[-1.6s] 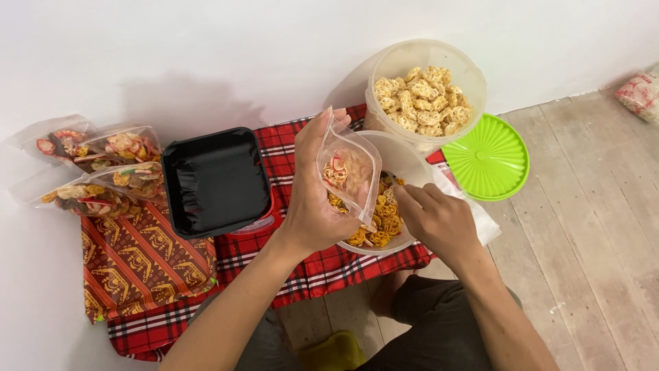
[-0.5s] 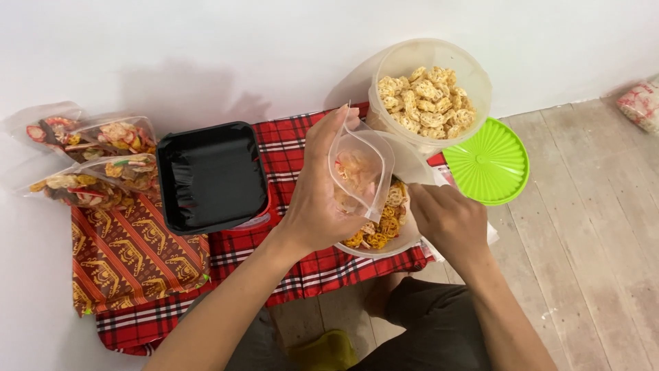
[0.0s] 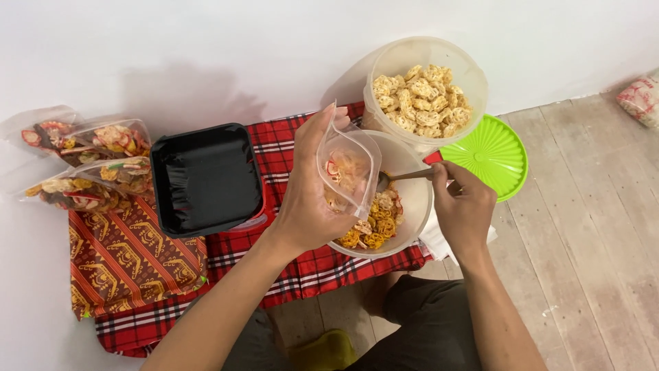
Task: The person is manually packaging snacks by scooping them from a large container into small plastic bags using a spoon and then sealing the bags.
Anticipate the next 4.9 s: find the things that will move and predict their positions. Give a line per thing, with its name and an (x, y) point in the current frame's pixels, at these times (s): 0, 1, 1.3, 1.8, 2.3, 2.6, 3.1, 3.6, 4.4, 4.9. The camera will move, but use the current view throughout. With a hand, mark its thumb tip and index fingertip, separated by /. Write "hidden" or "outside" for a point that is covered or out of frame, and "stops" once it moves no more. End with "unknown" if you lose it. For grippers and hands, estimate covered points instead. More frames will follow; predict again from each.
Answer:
clear zip bag of snacks: (348, 168) (348, 171) (348, 170) (346, 171) (343, 171) (344, 171) (341, 171) (345, 172) (340, 175) (307, 184)
metal spoon: (409, 175) (396, 183) (394, 183) (394, 185) (395, 192) (391, 192) (391, 193) (418, 169) (400, 175) (385, 176)
left hand: (369, 184)/(330, 113) (368, 187)/(331, 114) (366, 185)/(330, 113) (365, 185)/(327, 115) (366, 190)/(323, 114) (363, 187)/(325, 116) (363, 187)/(323, 114) (365, 187)/(329, 116) (363, 192)/(319, 119) (364, 197)/(309, 128)
right hand: (437, 166)/(433, 166) (415, 175)/(410, 175) (410, 174)/(406, 174) (415, 173)/(408, 175) (419, 176)/(415, 173) (412, 175)/(408, 175) (418, 173)/(411, 178) (459, 160)/(455, 158) (429, 161)/(428, 161) (423, 161)/(415, 166)

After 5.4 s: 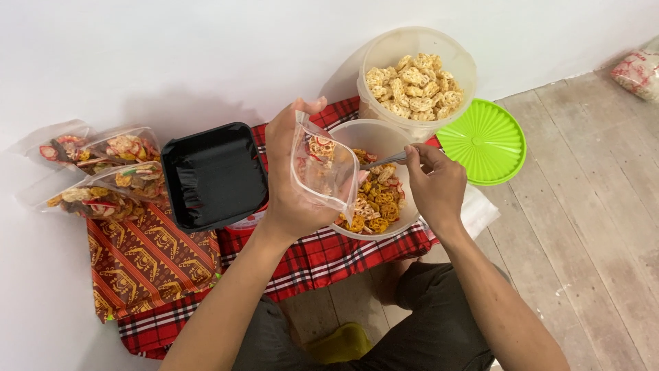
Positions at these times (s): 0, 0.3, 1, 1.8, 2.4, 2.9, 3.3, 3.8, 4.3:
clear zip bag of snacks: (324, 165) (325, 170) (327, 169) (360, 183) (369, 167) (317, 143) (309, 140) (324, 142) (330, 150)
metal spoon: (383, 161) (380, 163) (386, 169) (463, 144) (442, 110) (454, 122) (391, 204) (388, 192) (404, 175)
left hand: (363, 171)/(296, 107) (358, 175)/(297, 114) (353, 177)/(298, 116) (399, 216)/(334, 133) (398, 192)/(354, 102) (348, 151)/(296, 87) (351, 158)/(290, 88) (358, 160)/(304, 89) (360, 164)/(313, 94)
right hand: (408, 149)/(405, 150) (404, 150)/(400, 152) (411, 150)/(405, 156) (537, 123)/(524, 115) (528, 59)/(518, 63) (522, 124)/(508, 121) (412, 189)/(408, 184) (415, 178)/(412, 176) (430, 163)/(428, 162)

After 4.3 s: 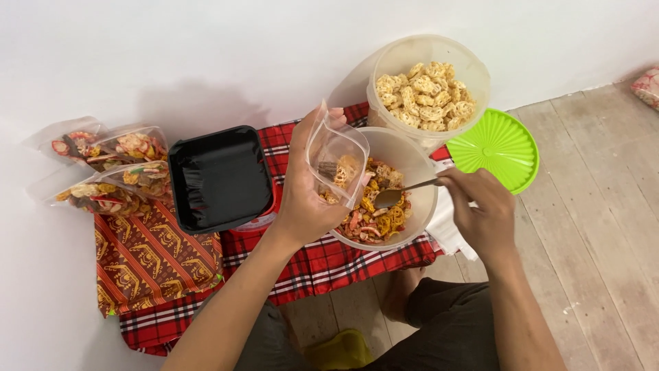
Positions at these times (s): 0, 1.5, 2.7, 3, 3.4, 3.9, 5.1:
clear zip bag of snacks: (337, 161) (343, 165) (368, 171) (378, 185) (351, 176) (345, 191) (343, 181)
metal spoon: (412, 188) (404, 189) (528, 119) (468, 152) (478, 155) (420, 190) (411, 204)
left hand: (367, 176)/(322, 104) (380, 183)/(320, 111) (400, 209)/(353, 115) (403, 226)/(370, 128) (381, 187)/(342, 116) (377, 208)/(331, 131) (377, 201)/(328, 129)
right hand: (440, 176)/(437, 176) (439, 160)/(434, 163) (653, 92)/(632, 97) (569, 138)/(562, 126) (636, 194)/(624, 163) (431, 176)/(427, 174) (435, 174)/(438, 174)

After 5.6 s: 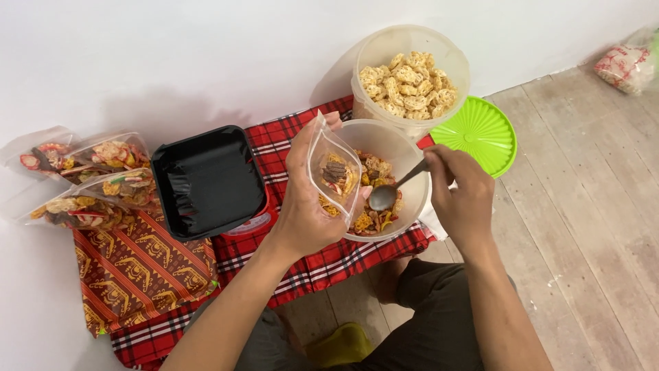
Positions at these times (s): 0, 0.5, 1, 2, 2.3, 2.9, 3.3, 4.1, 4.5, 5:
clear zip bag of snacks: (335, 171) (325, 161) (326, 163) (327, 162) (324, 161) (331, 164) stops
metal spoon: (404, 179) (380, 216) (381, 205) (373, 191) (382, 157) (390, 164) (396, 170) (390, 174) (402, 160) (384, 161)
left hand: (369, 187)/(314, 117) (361, 178)/(305, 109) (361, 177)/(306, 110) (361, 179)/(306, 110) (358, 177)/(302, 109) (365, 178)/(311, 111) stops
right hand: (425, 153)/(422, 152) (393, 216)/(387, 214) (400, 201)/(394, 202) (378, 190)/(375, 190) (398, 162)/(393, 162) (399, 157)/(404, 162) (413, 158)/(416, 164) (402, 163)/(407, 167) (416, 150)/(430, 147) (397, 154)/(407, 152)

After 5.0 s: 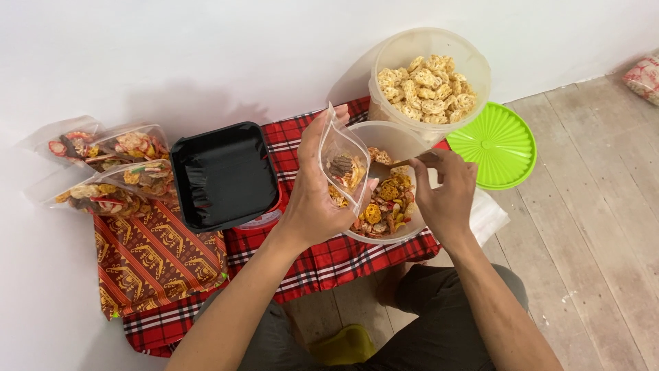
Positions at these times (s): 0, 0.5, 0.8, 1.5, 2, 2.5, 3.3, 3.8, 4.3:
metal spoon: (398, 164) (397, 174) (398, 175) (396, 181) (400, 186) (397, 178) (398, 190) (414, 176) (403, 173)
left hand: (375, 179)/(326, 110) (378, 180)/(328, 109) (378, 181)/(329, 110) (379, 181)/(336, 112) (377, 180)/(334, 112) (376, 181)/(327, 112) (380, 174)/(328, 114) (380, 174)/(328, 114) (387, 191)/(329, 119)
right hand: (411, 158)/(422, 156) (405, 163)/(414, 159) (404, 164)/(415, 157) (398, 172)/(405, 162) (409, 171)/(415, 160) (405, 168)/(414, 158) (405, 177)/(413, 173) (430, 164)/(437, 156) (412, 166)/(420, 161)

